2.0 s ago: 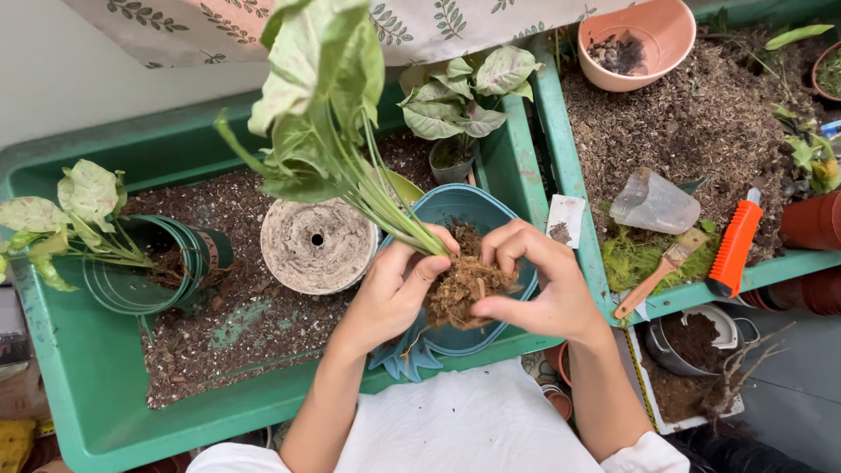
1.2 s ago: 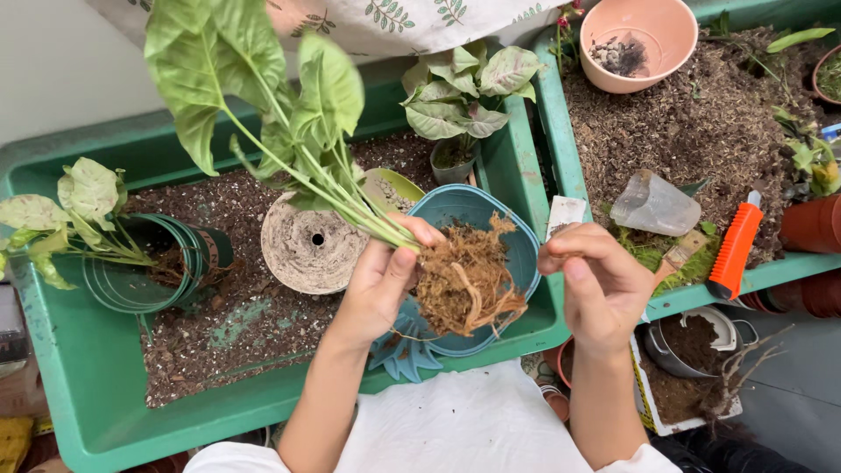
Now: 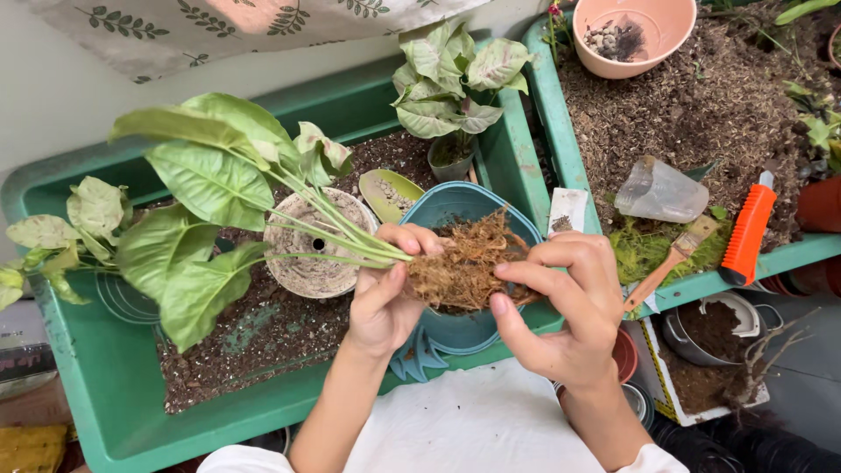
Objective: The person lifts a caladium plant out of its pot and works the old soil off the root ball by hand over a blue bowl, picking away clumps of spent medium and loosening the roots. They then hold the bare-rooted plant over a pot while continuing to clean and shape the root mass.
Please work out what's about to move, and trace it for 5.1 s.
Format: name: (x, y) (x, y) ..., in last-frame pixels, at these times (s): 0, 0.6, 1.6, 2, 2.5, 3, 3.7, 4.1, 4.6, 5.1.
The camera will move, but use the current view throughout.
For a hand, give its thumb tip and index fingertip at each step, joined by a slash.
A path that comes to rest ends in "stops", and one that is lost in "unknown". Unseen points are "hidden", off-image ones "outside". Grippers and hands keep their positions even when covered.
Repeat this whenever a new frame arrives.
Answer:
leafy caladium plant with brown root ball: (335, 234) (353, 216) (343, 205) (361, 206) (320, 240) (311, 240) (314, 271) (321, 306) (322, 297) (326, 304)
left hand: (401, 269)/(410, 252) (392, 239)/(416, 217) (402, 231)/(412, 212) (402, 224)/(414, 209) (405, 238)/(399, 227) (412, 240)/(405, 229) (425, 251)/(412, 237) (449, 271)/(424, 252) (455, 273)/(433, 251) (444, 265)/(417, 244)
right hand: (497, 296)/(508, 270) (480, 296)/(503, 267) (521, 272)/(534, 251) (515, 253)/(539, 233) (471, 272)/(488, 258) (494, 262)/(501, 250) (488, 288)/(489, 262) (526, 284)/(479, 253) (532, 281)/(485, 242) (512, 273)/(516, 233)

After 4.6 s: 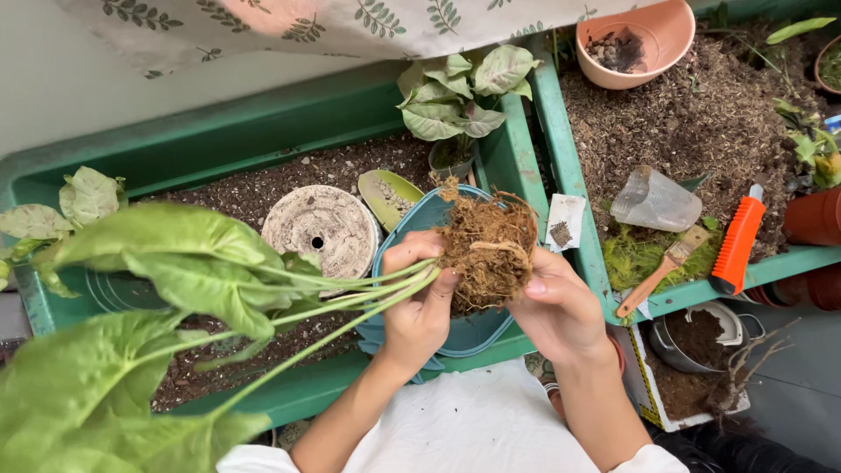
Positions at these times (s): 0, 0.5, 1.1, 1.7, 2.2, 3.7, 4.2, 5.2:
leafy caladium plant with brown root ball: (322, 296) (327, 303) (385, 313) (364, 306) (392, 323) (332, 280) (319, 231) (327, 196)
left hand: (457, 275)/(435, 253) (447, 267)/(420, 245) (451, 260)/(419, 246) (439, 250)/(411, 240) (449, 255)/(422, 247) (440, 251)/(426, 233) (432, 243)/(423, 230) (415, 225)/(410, 209)
right hand: (533, 285)/(486, 245) (514, 276)/(518, 237) (474, 239)/(486, 217) (462, 244)/(467, 226) (463, 247)/(469, 222) (506, 240)/(504, 235) (481, 269)/(470, 245) (519, 286)/(510, 264)

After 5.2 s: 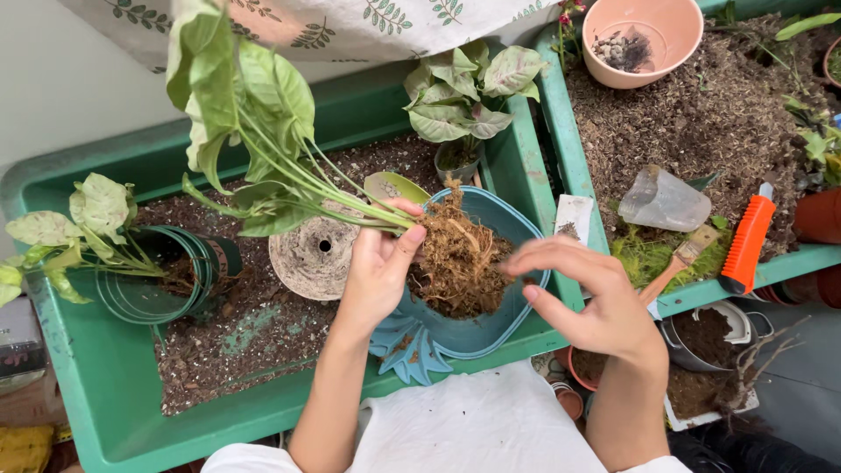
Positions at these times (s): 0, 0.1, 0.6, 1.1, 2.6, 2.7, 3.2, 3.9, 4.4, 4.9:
leafy caladium plant with brown root ball: (335, 200) (341, 199) (390, 189) (399, 189) (430, 170) (426, 167) (406, 171) (418, 171) (416, 175) (398, 179)
left hand: (422, 228)/(418, 212) (427, 234)/(423, 217) (456, 241)/(455, 218) (466, 245)/(466, 220) (469, 255)/(464, 231) (469, 253)/(464, 231) (452, 212)/(447, 199) (454, 196)/(441, 183) (467, 233)/(459, 223) (455, 225)/(458, 222)
right hand: (529, 289)/(519, 266) (514, 280)/(511, 251) (484, 264)/(470, 233) (490, 272)/(491, 257) (494, 279)/(480, 242) (493, 277)/(480, 242) (470, 253)/(469, 237) (468, 247)/(463, 235) (486, 293)/(479, 264) (488, 291)/(495, 276)

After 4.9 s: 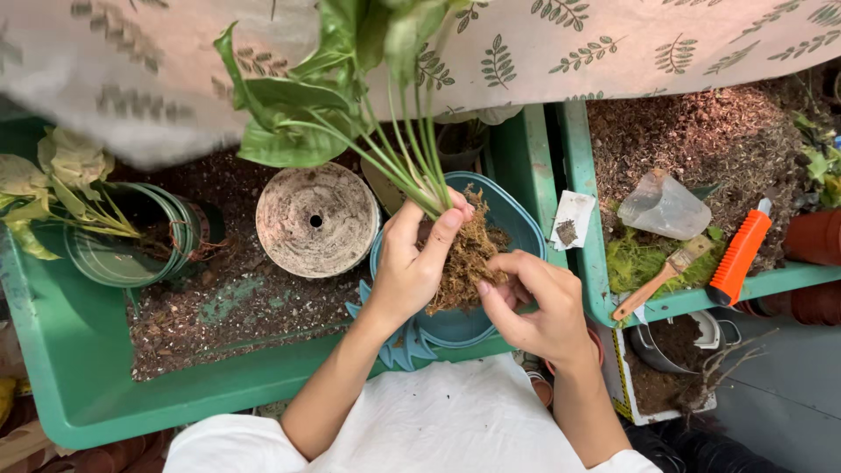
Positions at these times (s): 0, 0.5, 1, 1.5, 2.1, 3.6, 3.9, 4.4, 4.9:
leafy caladium plant with brown root ball: (401, 158) (350, 146) (404, 177) (386, 169) (408, 167) (386, 190) (386, 282) (339, 272) (258, 209)
left hand: (456, 212)/(459, 208) (405, 186)/(418, 184) (465, 233)/(460, 217) (450, 216)/(452, 206) (462, 219)/(460, 207) (469, 250)/(477, 226) (488, 268)/(473, 244) (464, 248)/(447, 234) (366, 223)/(368, 195)
right hand: (482, 282)/(491, 268) (530, 316)/(532, 300) (462, 290)/(480, 254) (470, 302)/(477, 294) (472, 271)/(477, 260) (509, 251)/(517, 215) (506, 259)/(511, 226) (491, 253)/(506, 235) (501, 251)/(491, 251)

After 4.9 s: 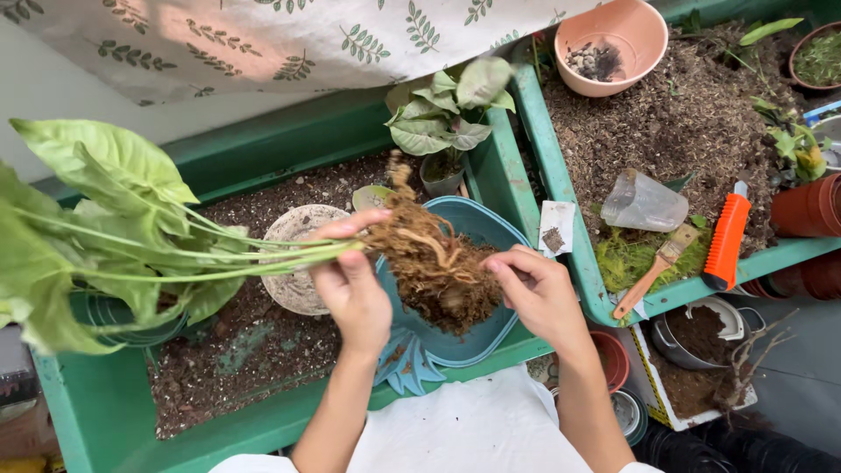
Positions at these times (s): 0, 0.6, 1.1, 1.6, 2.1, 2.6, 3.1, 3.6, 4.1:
leafy caladium plant with brown root ball: (256, 256) (281, 227) (286, 242) (253, 245) (214, 247) (293, 244) (258, 237) (328, 213) (357, 216)
left hand: (355, 256)/(355, 231) (374, 236)/(381, 221) (380, 248)/(384, 230) (320, 241)/(332, 220) (265, 237)/(278, 213) (368, 236)/(373, 221) (326, 227)/(336, 212) (405, 255)/(418, 237) (465, 273)/(448, 250)
right hand: (492, 267)/(484, 269) (485, 278)/(482, 264) (436, 324)/(427, 291) (505, 281)/(511, 258) (553, 266)/(563, 246) (461, 280)/(468, 264) (494, 305)/(493, 279) (492, 291)/(490, 253) (510, 287)/(508, 252)

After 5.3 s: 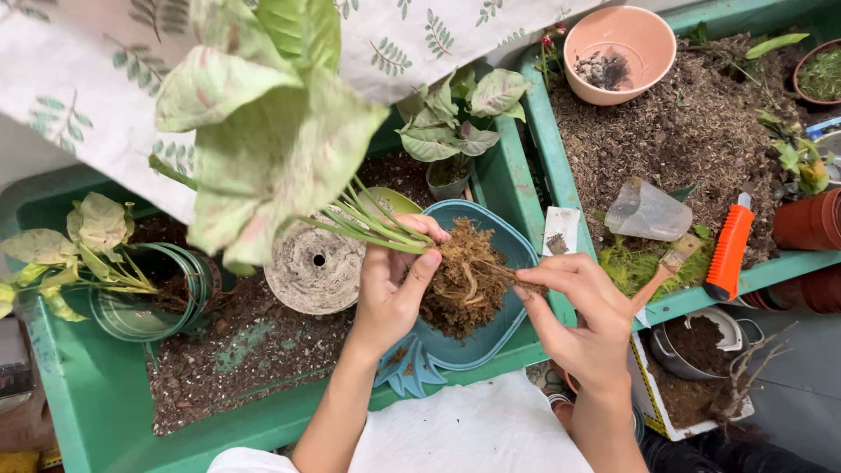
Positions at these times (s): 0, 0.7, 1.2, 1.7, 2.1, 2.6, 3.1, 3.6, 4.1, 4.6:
leafy caladium plant with brown root ball: (348, 210) (335, 265) (340, 266) (355, 197) (363, 197) (360, 195) (353, 191) (363, 197) (367, 207) (371, 217)
left hand: (435, 252)/(423, 235) (441, 281)/(435, 256) (444, 273)/(437, 256) (428, 268)/(426, 244) (429, 260)/(427, 236) (403, 251)/(408, 229) (410, 254)/(410, 230) (430, 256)/(424, 233) (408, 246)/(415, 227) (412, 268)/(422, 242)
right hand: (522, 290)/(530, 272) (487, 297)/(476, 267) (493, 281)/(486, 265) (487, 298)/(487, 280) (478, 309)/(482, 287) (501, 307)/(496, 293) (485, 315)/(481, 279) (487, 299)/(490, 277) (500, 291)/(496, 267) (522, 301)/(520, 292)

